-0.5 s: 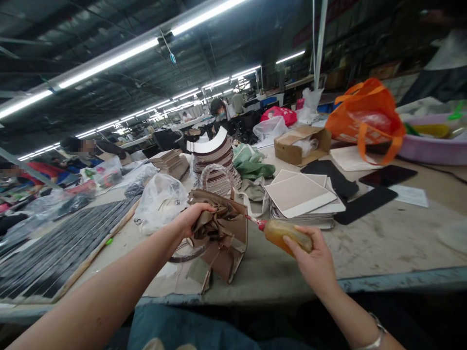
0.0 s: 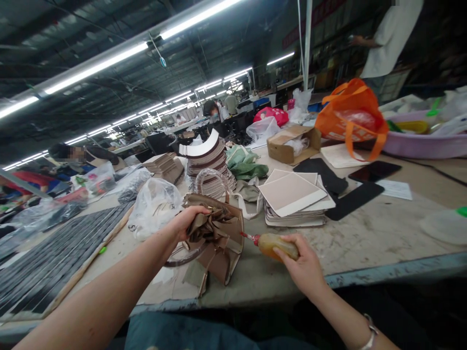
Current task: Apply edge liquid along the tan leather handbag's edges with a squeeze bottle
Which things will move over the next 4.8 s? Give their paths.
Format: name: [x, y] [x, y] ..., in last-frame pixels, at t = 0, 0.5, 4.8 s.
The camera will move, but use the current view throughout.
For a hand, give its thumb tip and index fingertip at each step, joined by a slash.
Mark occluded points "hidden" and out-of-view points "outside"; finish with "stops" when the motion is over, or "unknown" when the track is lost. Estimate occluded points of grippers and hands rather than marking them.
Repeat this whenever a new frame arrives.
tan leather handbag: [216, 238] [215, 237] [202, 260]
amber squeeze bottle with red nozzle: [275, 247] [280, 231] [266, 252]
right hand: [278, 247]/[284, 241] [283, 233]/[291, 227] [209, 308]/[201, 311]

